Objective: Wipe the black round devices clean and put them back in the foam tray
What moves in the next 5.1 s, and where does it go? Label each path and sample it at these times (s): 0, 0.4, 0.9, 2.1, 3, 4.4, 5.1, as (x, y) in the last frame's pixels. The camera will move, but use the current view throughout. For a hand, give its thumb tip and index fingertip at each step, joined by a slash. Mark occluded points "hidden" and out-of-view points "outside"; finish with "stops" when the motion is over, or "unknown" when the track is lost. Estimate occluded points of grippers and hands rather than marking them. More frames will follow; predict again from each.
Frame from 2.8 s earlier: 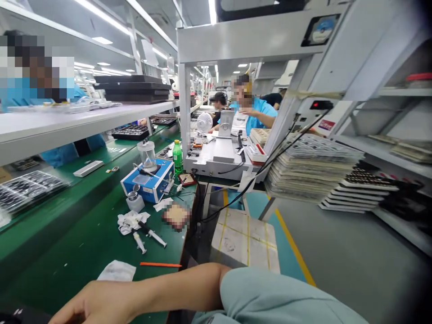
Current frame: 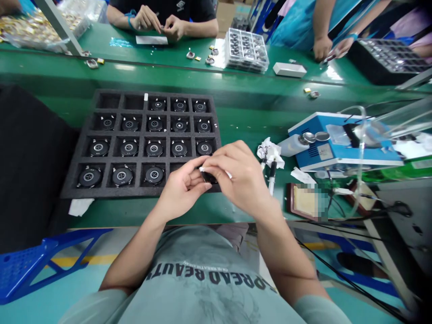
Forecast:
black round watch device: (209, 176) (210, 176) (204, 182) (205, 166) (208, 169) (207, 178) (208, 170)
small folded white wipe: (205, 169) (204, 168) (201, 181) (227, 172) (229, 163) (202, 170) (258, 170)
left hand: (213, 185)/(211, 158) (212, 186)/(213, 160) (213, 188)/(216, 165) (213, 181)/(202, 154) (215, 185)/(206, 157) (216, 189)/(212, 161) (213, 186)/(205, 158)
right hand: (211, 163)/(204, 169) (207, 166)/(204, 170) (206, 173)/(204, 179) (231, 172)/(228, 177) (235, 161)/(230, 167) (208, 165)/(205, 174) (260, 169)/(259, 172)

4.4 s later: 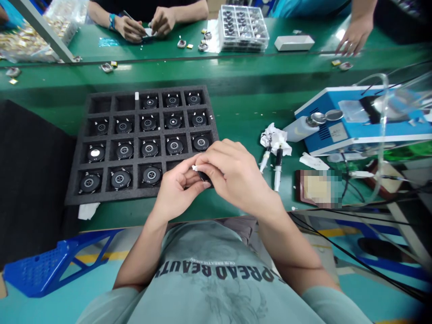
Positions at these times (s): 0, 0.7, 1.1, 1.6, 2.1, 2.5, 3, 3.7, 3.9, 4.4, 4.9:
black round watch device: (204, 175) (203, 166) (202, 165) (191, 158) (178, 172) (178, 176) (194, 183) (217, 191) stops
small folded white wipe: (196, 167) (258, 161) (264, 161) hidden hidden hidden hidden hidden hidden hidden hidden
black foam tray of round black devices: (145, 143) (145, 143) (145, 143) (145, 143) (145, 143) (153, 144) (158, 139) (169, 130) (167, 130) (167, 133) (169, 142)
left hand: (213, 186)/(207, 157) (208, 183)/(199, 154) (208, 181)/(198, 153) (198, 174)/(186, 148) (183, 185)/(182, 165) (82, 166)/(86, 178) (86, 183)/(60, 165) (91, 204)/(54, 178) (86, 208)/(46, 181) (88, 208)/(49, 182) (90, 213)/(63, 183)
right hand: (201, 162)/(200, 171) (259, 160)/(259, 163) (265, 162)/(265, 163) (238, 157)/(235, 147) (226, 167)/(223, 155) (211, 160)/(211, 143) (235, 172)/(242, 149) (266, 179)/(272, 153) (266, 178)/(269, 152) (267, 178)/(272, 155) (265, 177)/(271, 157)

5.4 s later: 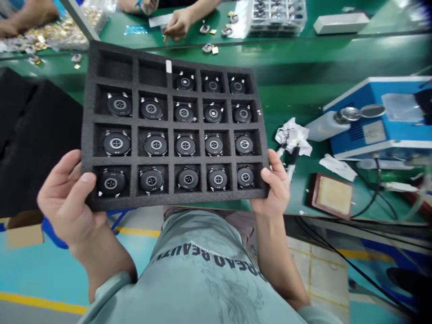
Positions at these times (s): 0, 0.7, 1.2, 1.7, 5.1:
black round watch device: (217, 178) (214, 183) (206, 185) (193, 153) (315, 291)
black foam tray of round black devices: (181, 128) (166, 138) (155, 149) (150, 143) (361, 299)
left hand: (102, 176)/(77, 152) (99, 177)/(80, 160) (98, 182)/(85, 167) (95, 149)/(91, 135) (333, 249)/(328, 241)
right hand: (262, 171)/(269, 153) (256, 174)/(262, 157) (245, 175)/(254, 160) (228, 144)/(236, 128) outside

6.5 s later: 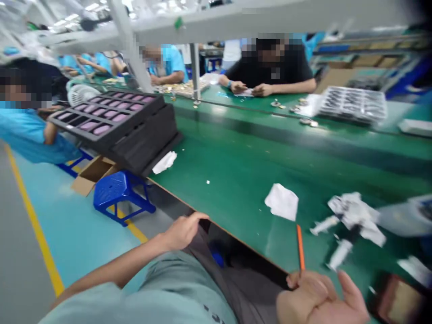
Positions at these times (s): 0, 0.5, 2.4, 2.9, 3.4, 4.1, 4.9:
black foam tray of purple cases: (108, 114) (108, 114) (57, 95) hidden hidden hidden hidden
right hand: (315, 275)/(340, 266) (137, 161)/(150, 146) (108, 88)/(112, 90) unknown

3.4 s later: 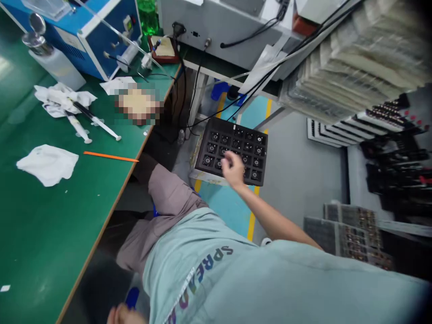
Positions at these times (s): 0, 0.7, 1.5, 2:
black round watch device: (244, 172) (243, 167) (281, 223) (270, 217)
black foam tray of round black devices: (233, 151) (235, 150) (286, 190) (272, 186)

